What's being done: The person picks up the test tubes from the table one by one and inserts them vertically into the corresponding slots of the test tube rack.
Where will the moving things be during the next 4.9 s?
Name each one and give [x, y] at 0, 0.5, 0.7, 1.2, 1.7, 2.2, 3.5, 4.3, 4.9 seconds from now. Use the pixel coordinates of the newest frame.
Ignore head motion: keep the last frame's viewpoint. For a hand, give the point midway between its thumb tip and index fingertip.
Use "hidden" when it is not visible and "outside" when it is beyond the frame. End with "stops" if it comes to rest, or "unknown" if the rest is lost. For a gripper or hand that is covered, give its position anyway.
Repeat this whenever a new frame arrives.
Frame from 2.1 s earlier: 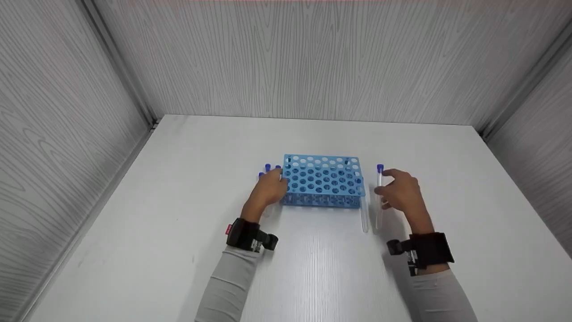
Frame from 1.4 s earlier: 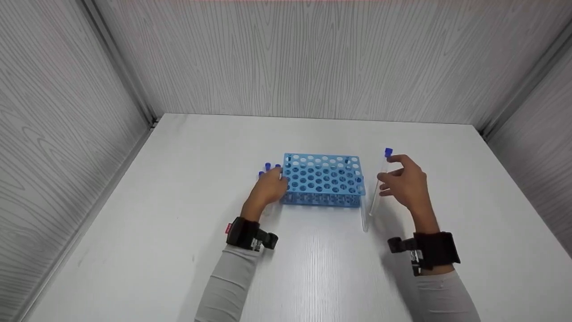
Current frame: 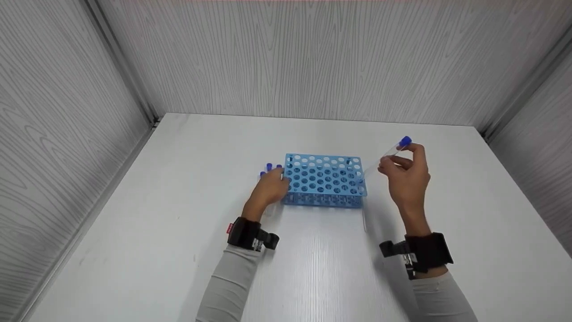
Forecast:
clear test tube with blue cap: [383, 158] [381, 160] [378, 161] [376, 162] [372, 165] [368, 166] [364, 170] stops
right hand: [387, 148] [383, 148] [380, 148] [377, 150] [373, 153] [366, 156] [362, 158] stops

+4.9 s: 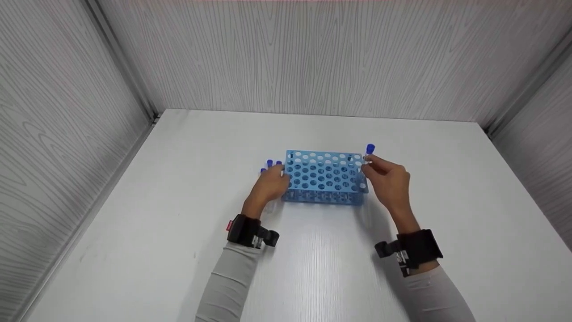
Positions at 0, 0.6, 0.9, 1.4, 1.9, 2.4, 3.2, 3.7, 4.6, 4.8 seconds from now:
right hand: [361, 156] [361, 157] [362, 157] [362, 157] [364, 154] [374, 149] [367, 171] [365, 177] [364, 183] [364, 184]

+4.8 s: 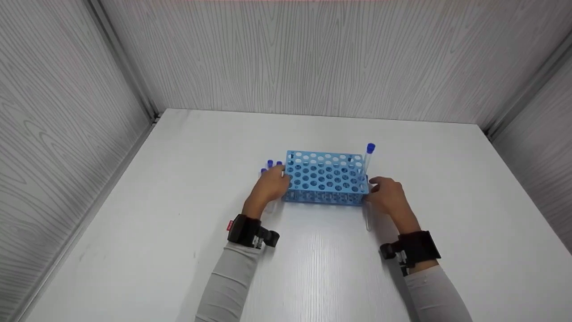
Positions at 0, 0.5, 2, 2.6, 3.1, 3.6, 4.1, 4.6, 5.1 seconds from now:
clear test tube with blue cap: [367, 204] [372, 202] [380, 196] [379, 191] [379, 185] [380, 176] [384, 166] [384, 160] [377, 158]
right hand: [365, 185] [368, 189] [371, 183] [372, 175] [376, 170] [378, 162] [384, 153] [386, 149] [379, 149]

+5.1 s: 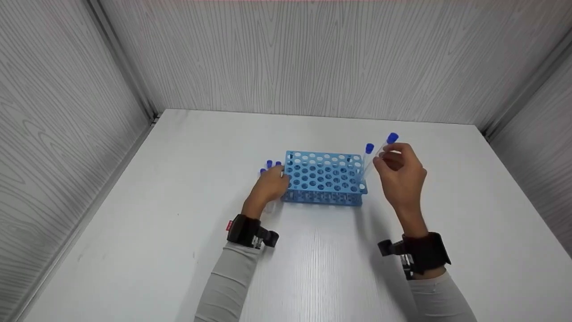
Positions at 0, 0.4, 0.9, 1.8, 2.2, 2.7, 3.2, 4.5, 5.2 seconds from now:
clear test tube with blue cap: [376, 157] [373, 159] [368, 160] [360, 166] [359, 167] [358, 169] stops
right hand: [377, 149] [374, 150] [367, 151] [359, 155] [357, 157] [355, 160] [353, 161] [361, 160] [356, 164]

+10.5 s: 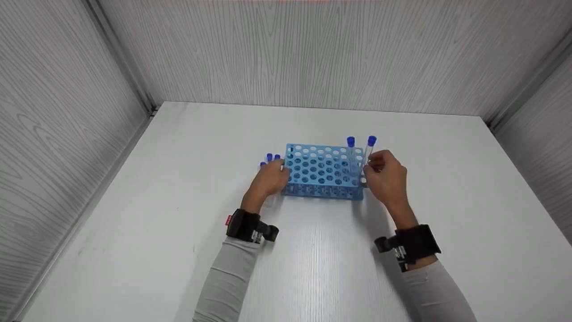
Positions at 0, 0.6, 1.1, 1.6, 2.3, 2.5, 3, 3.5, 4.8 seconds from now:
right hand: [365, 158] [374, 147] [361, 146] [352, 152] [349, 158] [349, 159] [349, 158] [353, 159] [354, 160]

